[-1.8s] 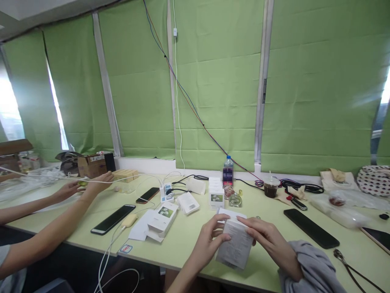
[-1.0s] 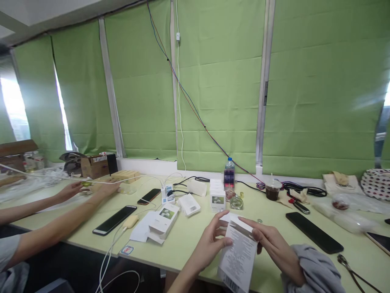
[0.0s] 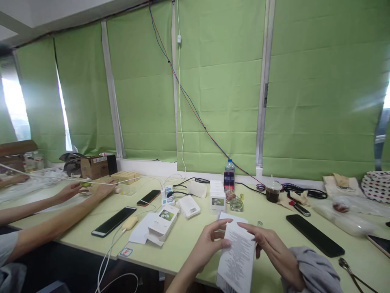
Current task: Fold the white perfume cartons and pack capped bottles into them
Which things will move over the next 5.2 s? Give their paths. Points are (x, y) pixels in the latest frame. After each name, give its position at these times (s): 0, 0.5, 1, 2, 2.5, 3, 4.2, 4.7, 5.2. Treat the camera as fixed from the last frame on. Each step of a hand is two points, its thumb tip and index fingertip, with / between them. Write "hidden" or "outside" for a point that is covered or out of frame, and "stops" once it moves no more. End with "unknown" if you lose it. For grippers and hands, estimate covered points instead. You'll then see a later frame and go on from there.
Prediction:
white perfume carton with pink flower picture: (238, 258) (235, 256) (232, 263) (234, 240) (245, 238) (241, 242) (239, 244) (242, 244) (246, 240)
left hand: (233, 245)/(232, 222) (229, 237)/(229, 219) (230, 240)/(232, 227) (229, 238)/(225, 214) (226, 244)/(235, 242) (231, 271)/(238, 272) (252, 280)/(254, 282) (255, 278)/(256, 281) (259, 278)/(265, 269)
right hand: (252, 232)/(236, 226) (252, 231)/(238, 222) (259, 243)/(243, 237) (248, 232)/(240, 222) (254, 222)/(256, 238) (254, 242)/(241, 219) (250, 236)/(240, 223) (249, 239)/(239, 220) unknown

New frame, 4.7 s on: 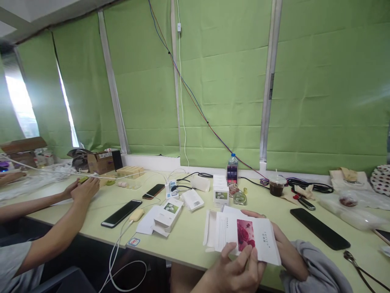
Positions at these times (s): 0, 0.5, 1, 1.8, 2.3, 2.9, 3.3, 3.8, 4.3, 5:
white perfume carton with pink flower picture: (245, 236) (250, 232) (253, 258) (230, 221) (239, 223) (247, 247) (244, 239) (244, 233) (238, 231) (233, 225)
left hand: (259, 268)/(259, 270) (262, 268)/(269, 260) (243, 253)/(245, 236) (223, 226)/(229, 208) (240, 253)/(233, 207) (237, 270)/(248, 219) (239, 266)/(240, 222) (239, 260)/(242, 219) (233, 244)/(238, 212) (237, 239)/(245, 220)

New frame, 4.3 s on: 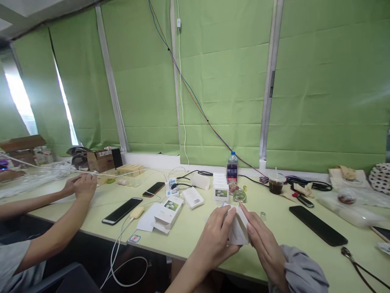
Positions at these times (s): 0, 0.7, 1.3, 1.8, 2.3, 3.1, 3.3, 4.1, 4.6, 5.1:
white perfume carton with pink flower picture: (238, 228) (233, 222) (230, 219) (222, 210) (237, 215) (224, 208) (224, 208) (233, 231) (212, 217) (227, 250)
left hand: (233, 240)/(237, 209) (237, 235)/(244, 217) (226, 230)/(226, 205) (224, 219)/(207, 206) (221, 211)/(244, 230) (211, 209)/(230, 212) (213, 210)/(234, 213) (233, 238)/(229, 215) (212, 220)/(209, 209) (221, 226)/(221, 222)
right hand: (249, 223)/(241, 201) (238, 235)/(242, 203) (240, 248)/(229, 219) (250, 212)/(244, 204) (256, 212)/(256, 195) (250, 216)/(247, 201) (250, 219)/(244, 204) (241, 230)/(238, 222) (256, 222)/(254, 219) (233, 238)/(220, 243)

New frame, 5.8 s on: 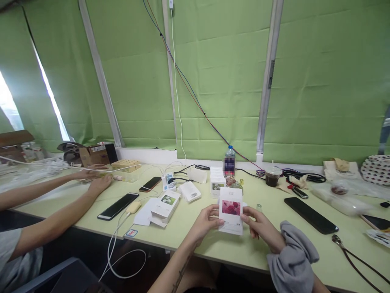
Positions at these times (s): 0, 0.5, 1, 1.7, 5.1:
white perfume carton with pink flower picture: (231, 212) (231, 218) (229, 221) (228, 221) hidden
plain white cardboard insert: (236, 207) (236, 207) (236, 207) (236, 207) (199, 194)
left hand: (227, 221)/(224, 209) (227, 228)/(224, 214) (226, 231)/(225, 215) (224, 232)/(225, 215) (187, 187)/(205, 188)
right hand: (240, 214)/(238, 212) (237, 226)/(236, 217) (236, 225)/(236, 220) (236, 227)/(235, 222) unknown

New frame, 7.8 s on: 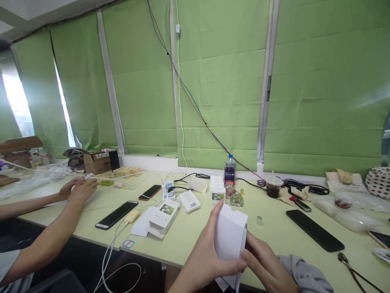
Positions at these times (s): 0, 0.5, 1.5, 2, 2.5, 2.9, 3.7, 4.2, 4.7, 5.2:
plain white cardboard insert: (231, 244) (231, 244) (228, 242) (229, 243) (230, 244) (230, 245) (232, 248) (228, 251) (231, 260) (237, 261)
left hand: (244, 265)/(220, 202) (250, 283)/(219, 201) (244, 263)/(222, 202) (241, 261)/(225, 204) (239, 261)/(225, 206) (238, 263)/(225, 206) (236, 271)/(225, 210) (227, 268)/(228, 213) (223, 272)/(247, 248) (226, 278)/(247, 258)
right hand: (242, 249)/(227, 228) (238, 253)/(225, 228) (241, 247)/(230, 218) (239, 248)/(230, 224) (243, 238)/(231, 228) (245, 236)/(231, 237) (245, 237)/(238, 250) (241, 247)/(239, 230) (245, 259)/(240, 254) (244, 258)/(235, 256)

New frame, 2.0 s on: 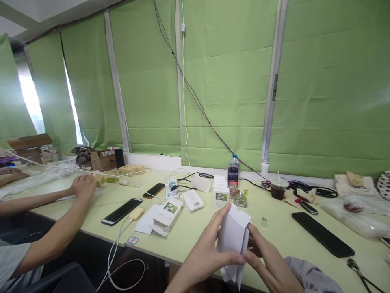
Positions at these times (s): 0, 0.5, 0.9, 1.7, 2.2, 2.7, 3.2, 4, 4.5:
plain white cardboard insert: (234, 243) (235, 245) (235, 246) (237, 248) (233, 252) (237, 261) (243, 262) (244, 267) (229, 257)
left hand: (246, 263)/(229, 204) (244, 262)/(230, 206) (243, 265)/(230, 206) (241, 273)/(230, 210) (233, 269)/(232, 213) (228, 272)/(252, 249) (231, 279)/(252, 260) (230, 289)/(246, 269) (227, 271)/(245, 243)
right hand: (245, 249)/(235, 225) (249, 239)/(236, 228) (250, 237)/(236, 238) (250, 238)/(243, 251) (247, 248)/(245, 230) (251, 261)/(246, 255) (250, 260)/(240, 257) (249, 279)/(238, 257) (242, 258)/(246, 240)

